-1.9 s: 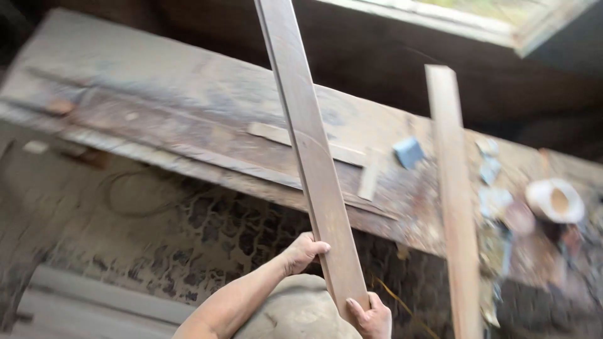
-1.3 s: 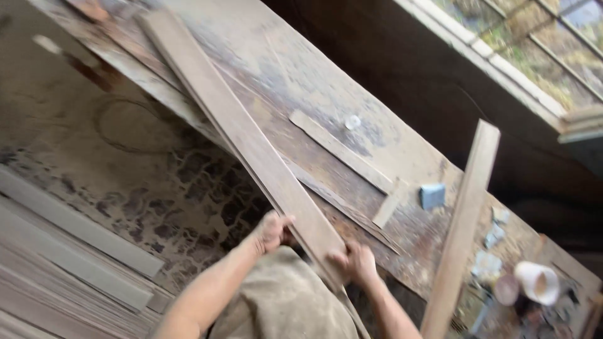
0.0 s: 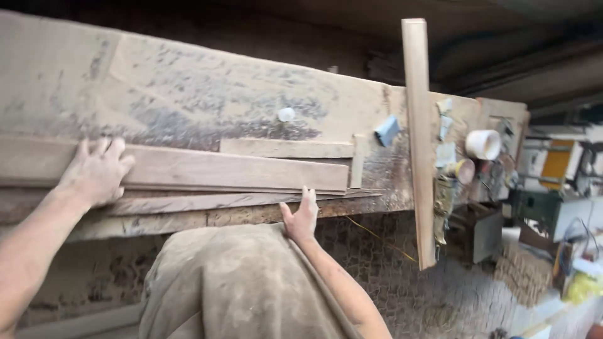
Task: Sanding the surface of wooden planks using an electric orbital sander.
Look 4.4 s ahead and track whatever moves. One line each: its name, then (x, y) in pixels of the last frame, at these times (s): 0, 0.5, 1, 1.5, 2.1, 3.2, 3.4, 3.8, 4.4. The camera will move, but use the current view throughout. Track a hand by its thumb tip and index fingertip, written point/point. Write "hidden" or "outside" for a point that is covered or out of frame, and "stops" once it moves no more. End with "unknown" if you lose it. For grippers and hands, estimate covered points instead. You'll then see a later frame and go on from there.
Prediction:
long grooved wooden plank: (141, 168) (152, 177) (182, 171) (205, 166) (170, 201) stops
electric sander with yellow disc: (448, 193) (448, 193) (448, 193) (448, 193) (448, 193) (448, 284) (450, 290) (403, 336) (279, 262)
left hand: (119, 189)/(124, 159) (87, 173)/(62, 170) unknown
right hand: (282, 206)/(305, 188) (298, 198)/(316, 184) (258, 214)/(274, 194) (298, 217)/(315, 201) (430, 194)/(451, 188) (420, 292)/(423, 276) (427, 299)/(426, 271) outside/(343, 331) (289, 288)/(274, 275)

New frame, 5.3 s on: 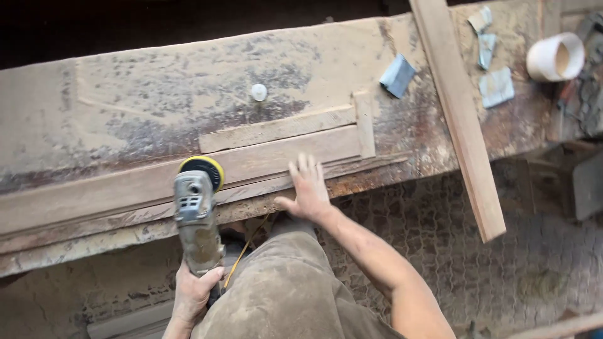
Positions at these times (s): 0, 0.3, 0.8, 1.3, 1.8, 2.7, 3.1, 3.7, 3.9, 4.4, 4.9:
electric sander with yellow disc: (198, 217) (234, 200) (290, 185) (328, 173) (339, 171) (353, 144) (225, 191) (364, 163) (307, 171) (90, 210) (168, 197)
left hand: (220, 273)/(213, 254) (240, 266)/(230, 252) (270, 244)/(269, 241) (303, 224)/(299, 232) (310, 222)/(304, 230) (330, 195)/(320, 206) (238, 246)/(250, 254) (345, 207)/(325, 220) (299, 216)/(288, 227) (134, 255)/(151, 265) (187, 250)/(198, 259)
right hand: (275, 202)/(285, 170) (226, 230)/(223, 218) (279, 209)/(274, 195) (301, 201)/(306, 187) (305, 194)/(308, 185) (324, 170)/(324, 162) (227, 225)/(228, 207) (343, 185)/(341, 173) (297, 192)/(295, 179) (105, 240)/(113, 222) (172, 228)/(175, 213)

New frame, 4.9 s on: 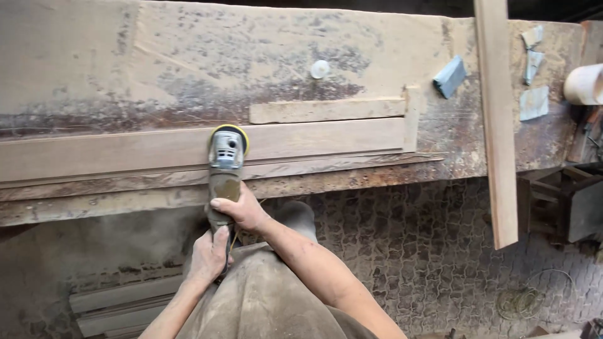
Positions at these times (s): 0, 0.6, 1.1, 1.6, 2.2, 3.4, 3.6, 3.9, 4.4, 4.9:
electric sander with yellow disc: (225, 171) (397, 168) (221, 192) (194, 204) (402, 174) (33, 199) (71, 188) (11, 201) (204, 173) (98, 187)
left hand: (222, 229)/(228, 240) (383, 207)/(357, 212) (217, 250)/(218, 256) (202, 260)/(212, 271) (386, 213)/(360, 217) (64, 248)/(93, 266) (87, 242)/(106, 261) (52, 250)/(85, 268) (186, 225)/(188, 238) (101, 241)/(117, 257)
right hand: (216, 204)/(217, 190) (381, 181)/(376, 173) (209, 228)/(212, 207) (190, 239)/(197, 218) (386, 181)/(381, 176) (17, 237)/(32, 219) (39, 225)/(56, 210) (0, 240)/(21, 223) (181, 197)/(186, 187) (88, 220)/(94, 207)

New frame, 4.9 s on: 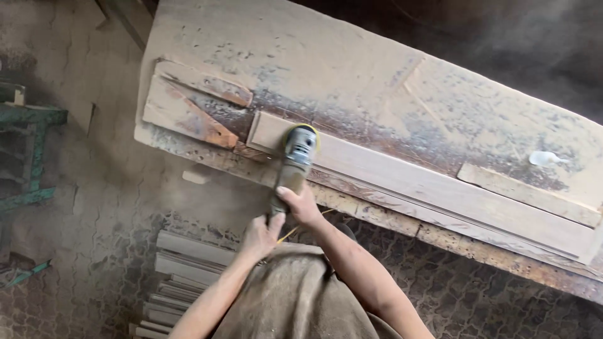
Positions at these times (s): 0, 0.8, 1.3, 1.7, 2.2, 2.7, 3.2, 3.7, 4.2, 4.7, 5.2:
electric sander with yellow disc: (295, 168) (372, 192) (333, 185) (250, 159) (299, 170) (286, 173) (324, 185) (245, 168) (399, 212) (291, 169) (282, 170)
left hand: (283, 215)/(275, 229) (349, 233)/(326, 241) (314, 232)/(301, 242) (246, 213)/(249, 232) (284, 219)/(278, 233) (274, 226)/(269, 244) (302, 233)/(288, 247) (244, 224)/(243, 237) (363, 245)/(345, 246) (266, 221)/(261, 228) (262, 226)/(260, 239)
right hand: (278, 191)/(282, 182) (347, 205)/(349, 193) (313, 206)/(315, 194) (235, 191)/(241, 179) (279, 197)/(280, 190) (266, 201)/(272, 191) (301, 212)/(304, 202) (235, 203)/(242, 189) (371, 223)/(371, 215) (268, 194)/(269, 184) (267, 203)/(268, 193)

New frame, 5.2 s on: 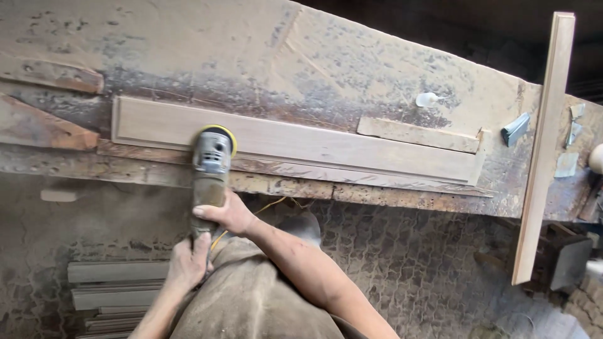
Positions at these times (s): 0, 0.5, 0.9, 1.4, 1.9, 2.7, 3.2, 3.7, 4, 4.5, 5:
electric sander with yellow disc: (211, 174) (355, 182) (272, 176) (286, 173) (189, 173) (447, 192) (234, 163) (159, 169) (281, 172) (451, 248) (512, 252)
left hand: (206, 238)/(209, 252) (337, 229)/(319, 238) (272, 229)/(261, 245) (269, 223)/(255, 237) (195, 236)/(199, 249) (446, 225)/(409, 225) (240, 215)/(239, 236) (175, 227)/(187, 244) (278, 240)/(269, 238) (408, 295)/(410, 279) (326, 242)/(315, 237)
right hand: (201, 215)/(201, 203) (335, 206)/(332, 197) (264, 210)/(264, 198) (270, 198)/(269, 191) (186, 216)/(189, 200) (425, 198)/(416, 189) (220, 195)/(219, 182) (158, 210)/(162, 197) (285, 201)/(277, 188) (459, 305)/(449, 265) (491, 252)/(499, 242)

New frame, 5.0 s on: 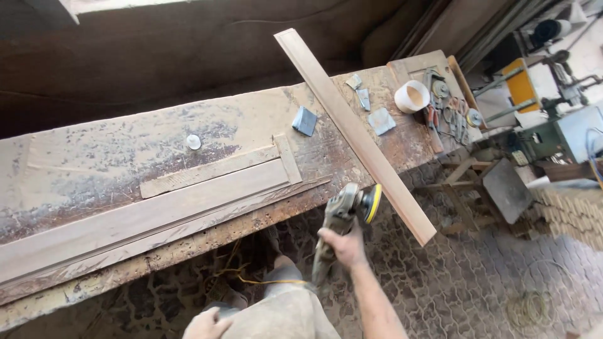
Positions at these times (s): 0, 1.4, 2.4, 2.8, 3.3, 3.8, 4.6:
long grooved wooden plank: (132, 218) (130, 256) (140, 295) outside outside outside outside
electric sander with yellow disc: (341, 221) (342, 182) hidden hidden hidden hidden hidden
left hand: (228, 323)/(218, 323) (154, 231)/(133, 230) outside outside unknown
right hand: (320, 234)/(330, 220) (336, 203)/(353, 186) outside outside outside outside outside

